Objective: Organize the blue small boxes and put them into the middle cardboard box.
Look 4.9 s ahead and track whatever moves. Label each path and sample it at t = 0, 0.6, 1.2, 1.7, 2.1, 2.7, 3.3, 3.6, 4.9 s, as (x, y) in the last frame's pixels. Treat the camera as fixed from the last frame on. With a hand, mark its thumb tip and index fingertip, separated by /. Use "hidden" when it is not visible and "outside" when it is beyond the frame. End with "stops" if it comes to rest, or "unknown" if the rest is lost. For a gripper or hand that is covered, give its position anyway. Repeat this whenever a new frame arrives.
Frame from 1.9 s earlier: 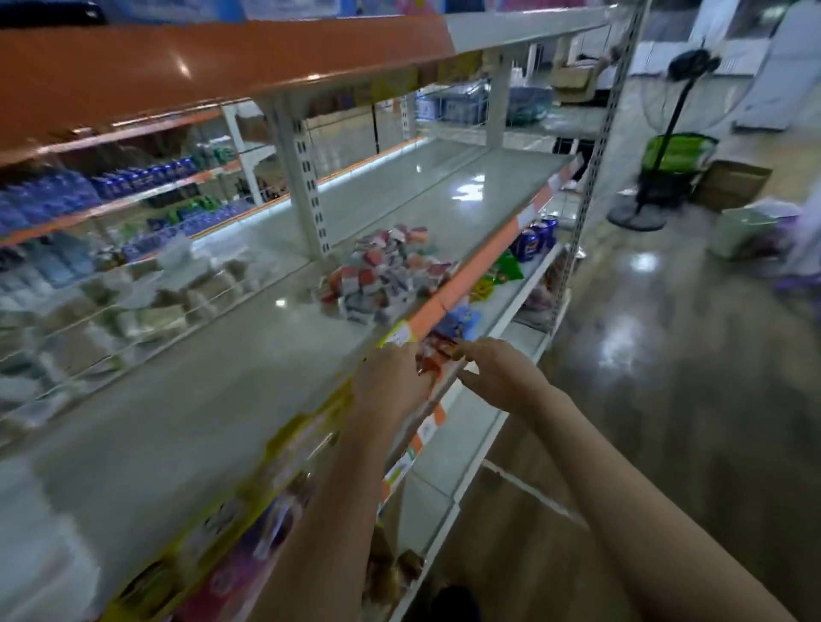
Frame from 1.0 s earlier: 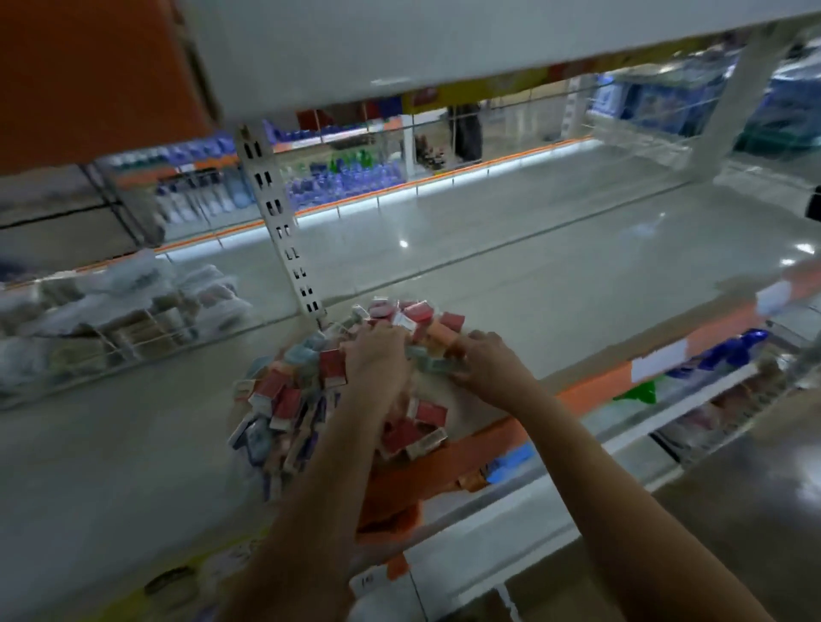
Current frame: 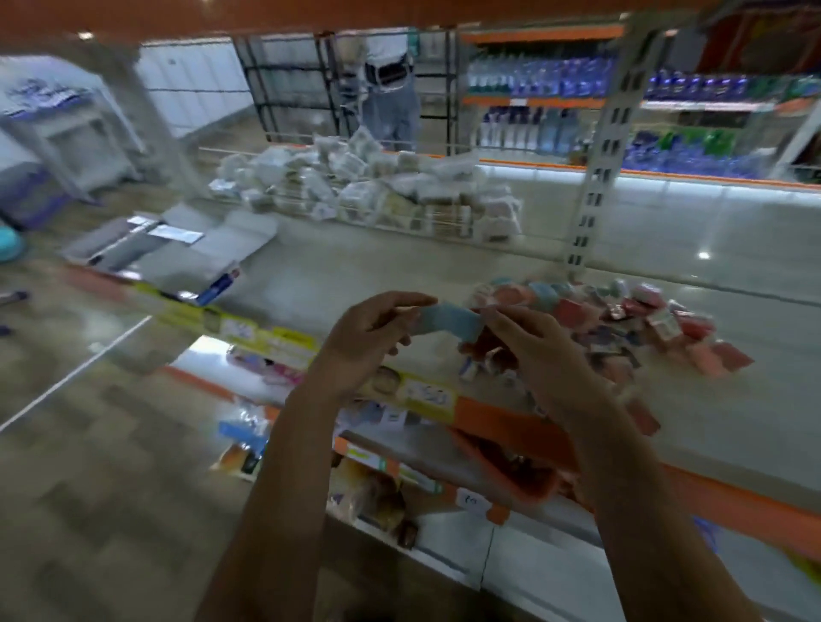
small blue eraser box: (432, 318) (142, 331) (91, 260) (98, 218) (103, 208) (125, 216) (163, 246) (169, 252) (159, 256)
small blue eraser box: (463, 323) (193, 327) (119, 258) (145, 235) (155, 254) (147, 253) hidden hidden hidden
left hand: (412, 309)/(432, 299) (158, 340)/(163, 317) (113, 271)/(109, 250) (106, 224)/(116, 212) (109, 216)/(121, 204) (133, 222)/(143, 213) (171, 250)/(175, 243) (176, 256)/(180, 252) (166, 250)/(179, 249)
right hand: (482, 307)/(461, 312) (220, 318)/(193, 322) (131, 270)/(123, 257) (147, 239)/(160, 233) (160, 258)/(169, 249) (152, 239)/(166, 233) (169, 237)/(186, 241) (170, 238)/(189, 243) (172, 239)/(188, 248)

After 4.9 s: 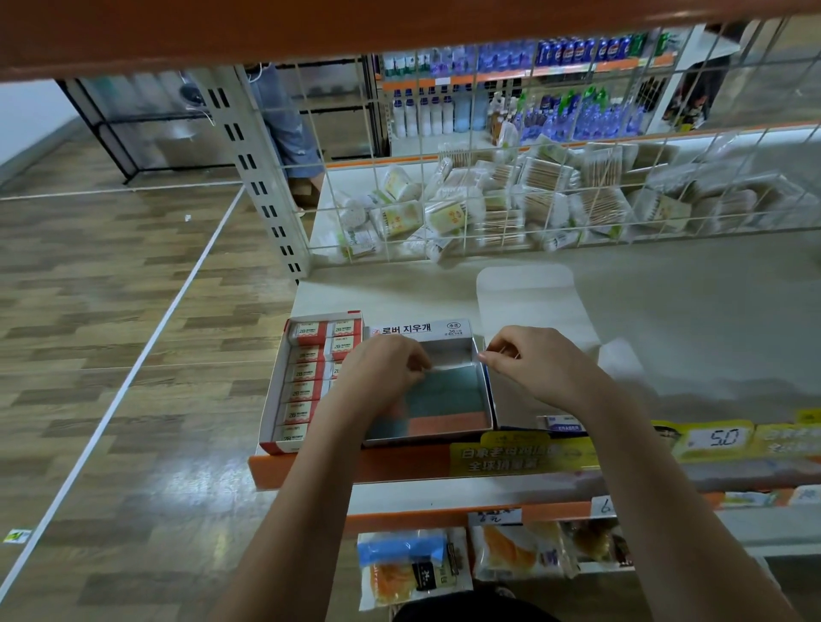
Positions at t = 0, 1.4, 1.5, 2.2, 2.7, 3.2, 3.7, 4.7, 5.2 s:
left hand: (424, 366)/(431, 357) (472, 338)/(467, 338) (483, 304)/(482, 297) outside outside outside outside outside outside
right hand: (478, 347)/(485, 352) (490, 337)/(492, 338) (520, 328)/(518, 317) outside outside outside outside outside outside

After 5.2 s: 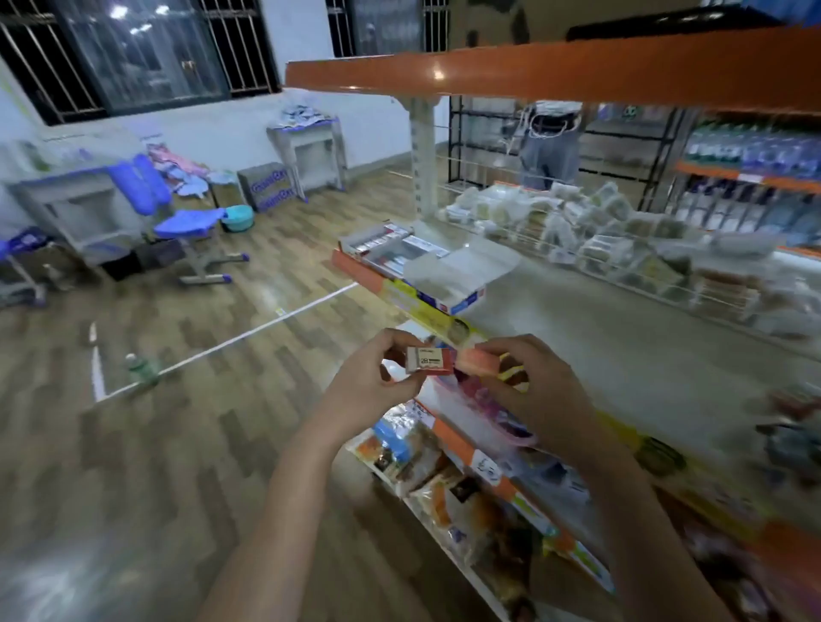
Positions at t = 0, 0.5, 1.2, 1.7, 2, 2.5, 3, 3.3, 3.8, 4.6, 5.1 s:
red and white eraser box: (430, 359) (353, 285) (364, 207) (366, 206) (364, 210) (363, 212) (375, 223) (377, 221) (377, 220) hidden hidden
small pink eraser box: (477, 363) (389, 278) (406, 248) (406, 250) (402, 248) (404, 251) hidden hidden hidden hidden hidden
left hand: (423, 375)/(427, 348) (354, 299)/(356, 284) (369, 223)/(370, 207) (373, 220)/(378, 208) (370, 223)/(376, 211) (369, 225)/(375, 216) (381, 232)/(389, 224) (386, 226)/(394, 223) (428, 232)/(439, 232) (699, 464)/(719, 462) outside
right hand: (485, 378)/(477, 350) (392, 290)/(386, 272) (406, 245)/(413, 243) (407, 248)/(411, 244) (403, 246)/(408, 247) (406, 251)/(408, 253) (390, 239)/(395, 240) (390, 240)/(394, 238) (416, 245)/(426, 242) (708, 523)/(738, 534) outside

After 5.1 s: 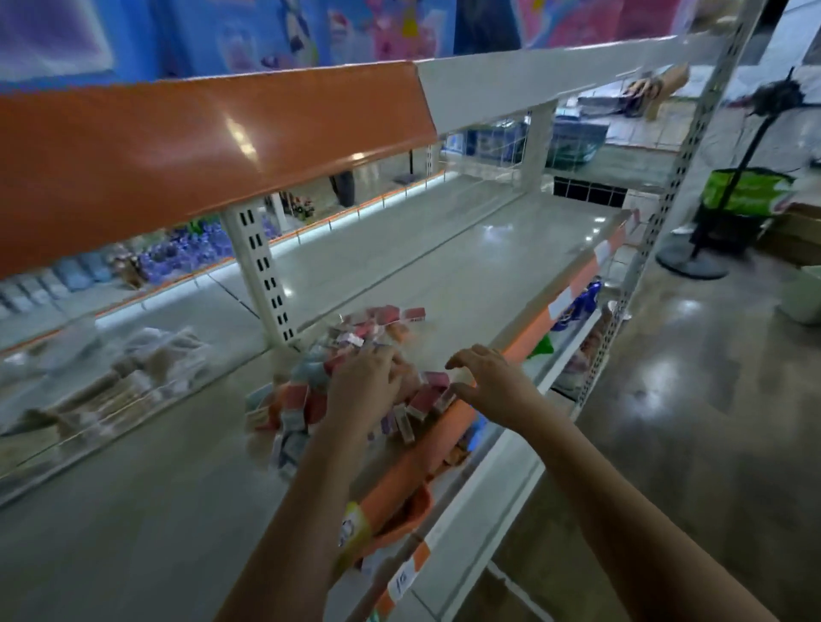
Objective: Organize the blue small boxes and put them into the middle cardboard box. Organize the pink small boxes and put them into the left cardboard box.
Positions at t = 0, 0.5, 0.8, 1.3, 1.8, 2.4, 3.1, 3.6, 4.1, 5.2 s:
small pink eraser box: hidden (404, 372) (417, 347) (376, 403) outside hidden hidden hidden hidden hidden
red and white eraser box: hidden (431, 372) (433, 354) (401, 379) outside hidden hidden hidden hidden hidden
left hand: (402, 366)/(397, 352) (404, 362)/(392, 349) (408, 349)/(403, 346) (351, 409)/(366, 403) outside unknown
right hand: (446, 379)/(445, 361) (430, 384)/(423, 375) (436, 348)/(426, 352) (404, 357)/(404, 378) outside unknown

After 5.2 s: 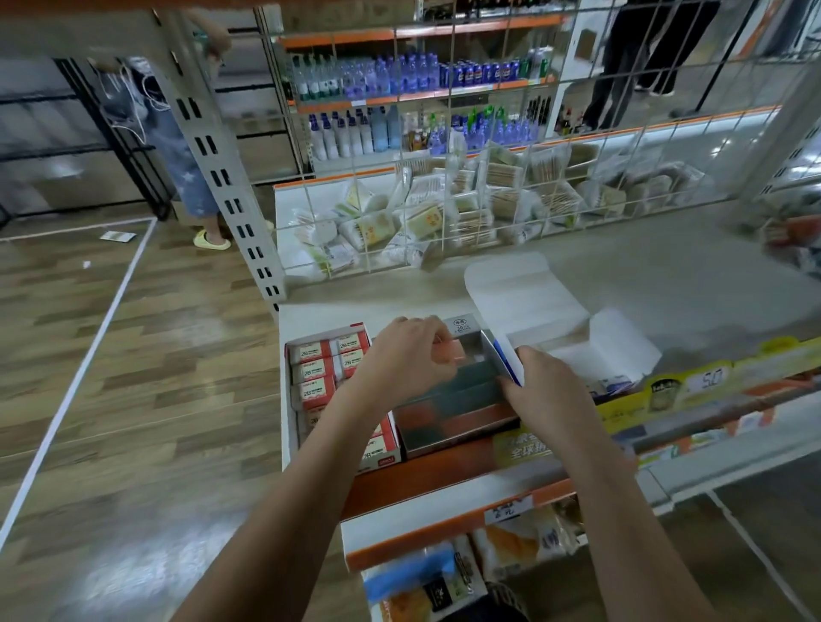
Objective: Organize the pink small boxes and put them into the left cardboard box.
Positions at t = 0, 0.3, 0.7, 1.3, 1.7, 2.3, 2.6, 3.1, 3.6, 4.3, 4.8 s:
left hand: (455, 359)/(452, 336) (461, 355)/(457, 328) (467, 350)/(472, 332) (459, 349)/(457, 340) (441, 348)/(441, 340) (441, 344)/(437, 348) (527, 310)/(518, 299) outside outside outside outside
right hand: (499, 372)/(509, 365) (499, 373)/(509, 365) (500, 372)/(508, 369) (501, 369)/(511, 367) (496, 369)/(507, 367) (493, 372)/(506, 364) (533, 321)/(541, 320) outside outside outside outside

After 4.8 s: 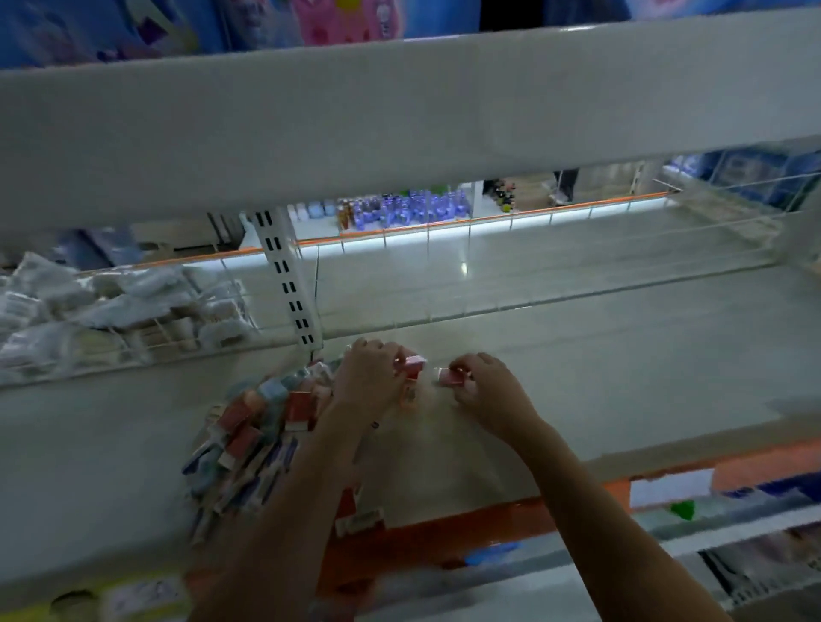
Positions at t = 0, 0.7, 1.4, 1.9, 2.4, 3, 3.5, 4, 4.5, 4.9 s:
red and white eraser box: (410, 365) (179, 497) outside outside outside outside outside outside outside outside
red and white eraser box: (452, 377) (252, 457) outside outside outside outside outside outside outside outside
left hand: (410, 359)/(408, 347) (180, 452)/(206, 456) outside outside outside outside outside outside outside outside
right hand: (454, 379)/(451, 363) (272, 434)/(263, 450) outside outside outside outside outside outside outside outside

